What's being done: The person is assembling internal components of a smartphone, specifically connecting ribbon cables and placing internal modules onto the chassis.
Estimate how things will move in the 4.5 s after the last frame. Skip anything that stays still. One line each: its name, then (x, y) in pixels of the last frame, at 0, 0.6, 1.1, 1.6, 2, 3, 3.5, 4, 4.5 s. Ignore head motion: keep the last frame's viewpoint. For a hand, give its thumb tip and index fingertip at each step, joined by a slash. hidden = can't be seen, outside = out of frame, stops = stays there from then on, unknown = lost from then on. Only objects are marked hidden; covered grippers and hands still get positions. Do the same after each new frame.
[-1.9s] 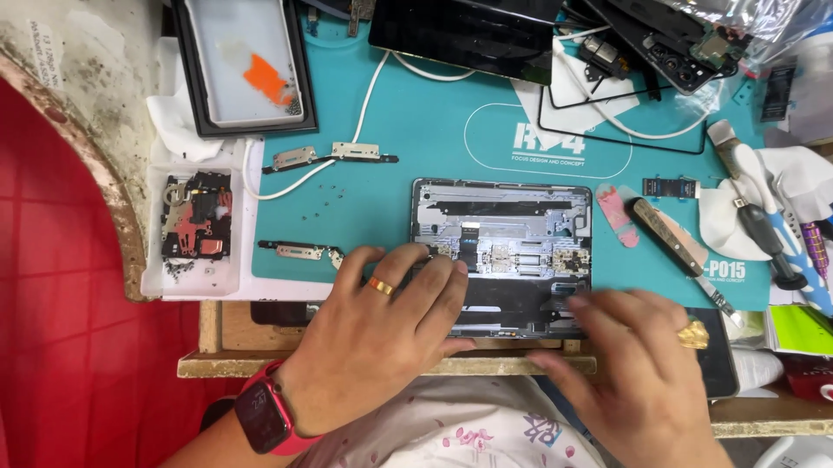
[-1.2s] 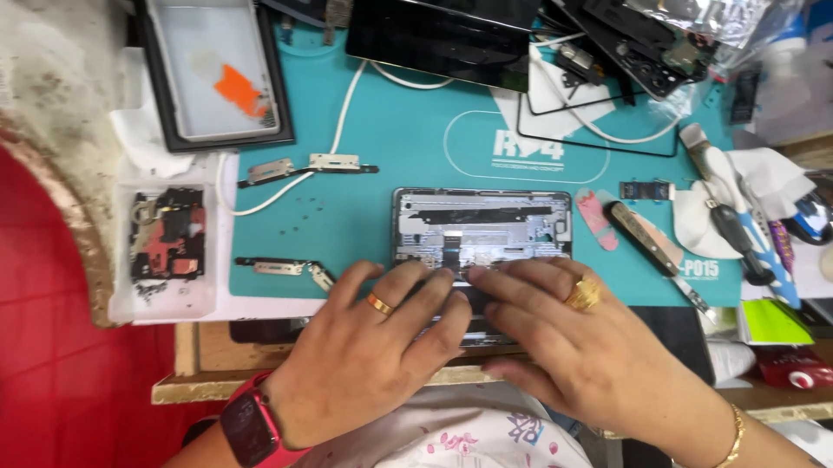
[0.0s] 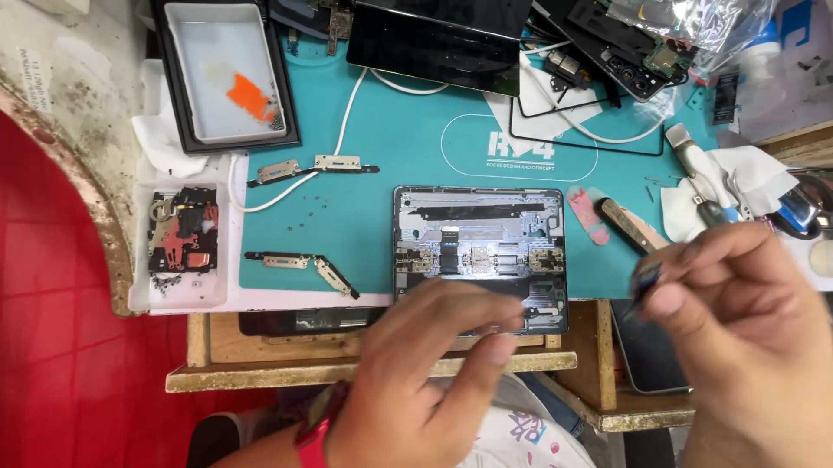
short black ribbon cable: (642, 289) (589, 375) (593, 339) (605, 364) (594, 315) (551, 273) (511, 259) stops
left hand: (505, 333)/(514, 317) (578, 368)/(572, 378) (553, 373)/(551, 367) (558, 380)/(555, 385) outside/(551, 422) outside/(563, 414) (511, 398)/(515, 376) (461, 317)/(474, 297) (455, 321)/(469, 299)
right hand: (650, 296)/(693, 268) (601, 374)/(599, 347) (603, 344)/(609, 303) (635, 364)/(609, 320) (617, 321)/(620, 303) (566, 280)/(571, 263) (533, 274)/(531, 264) (525, 279)/(522, 263) (517, 272)/(513, 249)

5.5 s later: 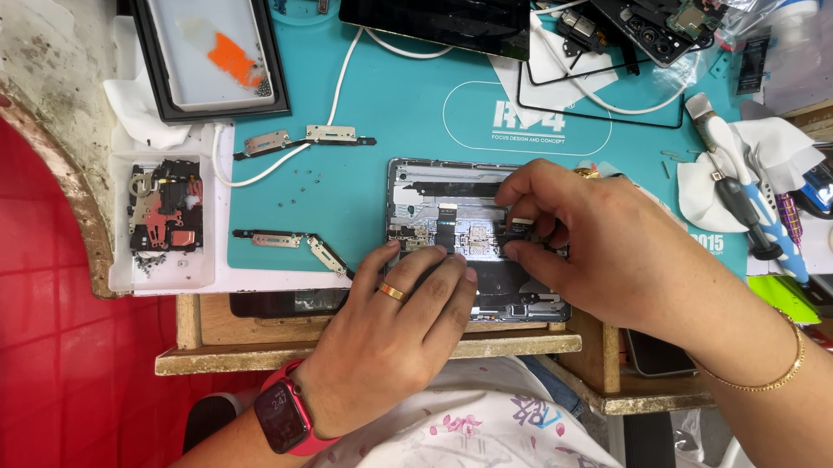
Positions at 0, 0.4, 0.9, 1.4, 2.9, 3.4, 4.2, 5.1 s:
black strip with two silver metal plates: (303, 238) (303, 238) (303, 238) (303, 238) (303, 238) (303, 238) (357, 248) (490, 245)
left hand: (460, 294)/(468, 279) (461, 293)/(499, 257) (467, 294)/(497, 262) (468, 294)/(496, 257) (477, 310)/(499, 266) (471, 303)/(495, 255) (466, 318)/(477, 270) (473, 298)/(496, 255)
right hand: (519, 253)/(505, 208) (520, 254)/(509, 198) (570, 265)/(531, 242) (562, 288)/(545, 265) (508, 326)/(530, 284) (551, 243)/(552, 217) (417, 275)/(399, 268) (521, 236)/(515, 248)

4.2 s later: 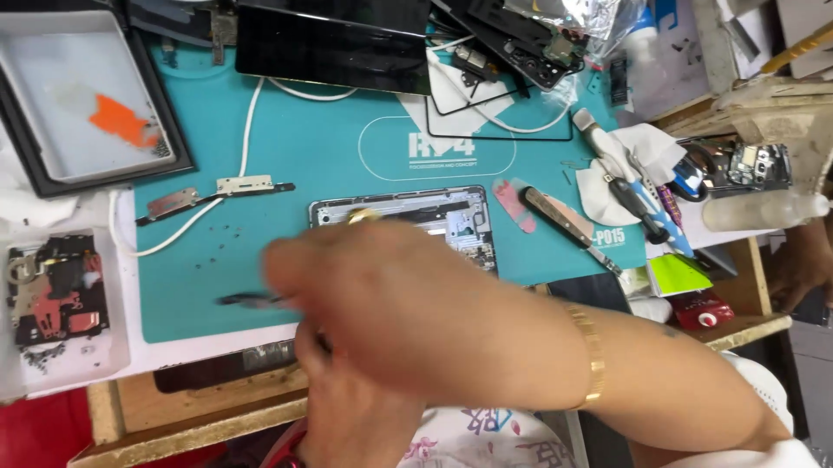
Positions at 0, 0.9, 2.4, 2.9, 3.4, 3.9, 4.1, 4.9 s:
black strip with two silver metal plates: (284, 302) (423, 270) (427, 270) (421, 275) (414, 297) (410, 297) (417, 295) (428, 296)
left hand: (414, 343)/(416, 294) (414, 324)/(428, 279) (385, 271)/(399, 272) (381, 307)/(398, 282) (379, 324)/(393, 310) (382, 320)/(390, 308) (416, 341)/(395, 300) (421, 345)/(412, 281)
right hand: (352, 316)/(329, 315) (449, 258)/(446, 269) (452, 264)/(449, 257) (447, 262)/(436, 267) (457, 293)/(445, 297) (445, 356)/(460, 311) (446, 349)/(465, 305) (447, 359)/(464, 303)

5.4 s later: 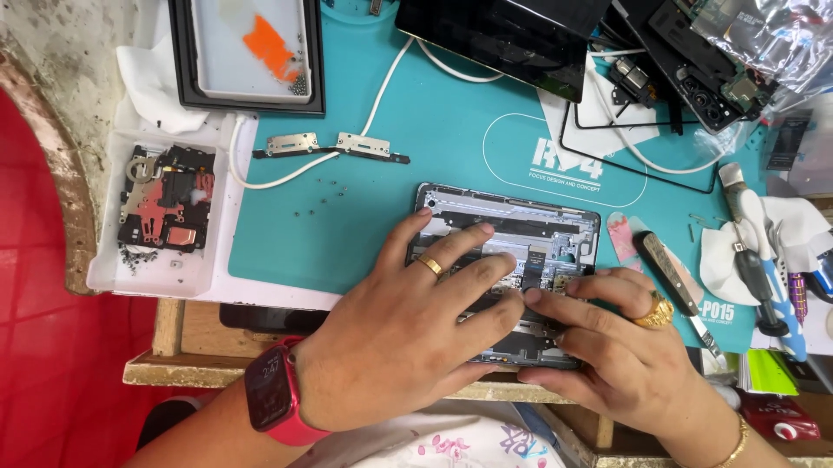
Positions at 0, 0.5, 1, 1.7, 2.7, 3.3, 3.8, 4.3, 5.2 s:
black strip with two silver metal plates: (521, 319) (517, 324) hidden hidden (497, 292) (487, 288) (481, 289) (470, 291) (482, 289)
left hand: (492, 367)/(513, 301) (501, 376)/(506, 303) (528, 388)/(505, 309) (485, 335)/(508, 297) (462, 308)/(467, 296) (430, 290)/(453, 295) (424, 294)/(448, 291) (426, 330)/(446, 311) (472, 343)/(484, 298)
right hand: (525, 382)/(571, 347) (542, 341)/(553, 322) (545, 307)/(547, 302) (538, 299)/(542, 292) (504, 374)/(530, 319) (507, 372)/(525, 317) (484, 370)/(492, 294) (490, 363)/(486, 292) (480, 364)/(491, 297)

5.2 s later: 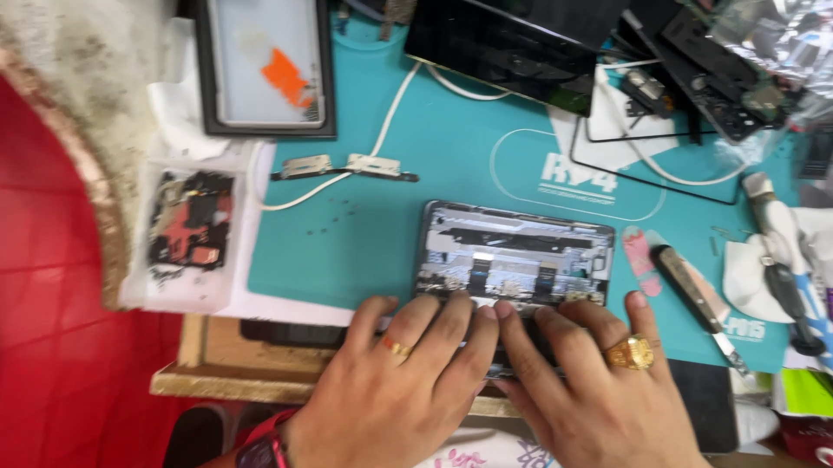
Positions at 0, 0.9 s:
black strip with two silver metal plates: (492, 304) (515, 306)
left hand: (480, 359)/(493, 315) (562, 394)/(539, 309)
right hand: (493, 378)/(502, 312) (551, 401)/(585, 363)

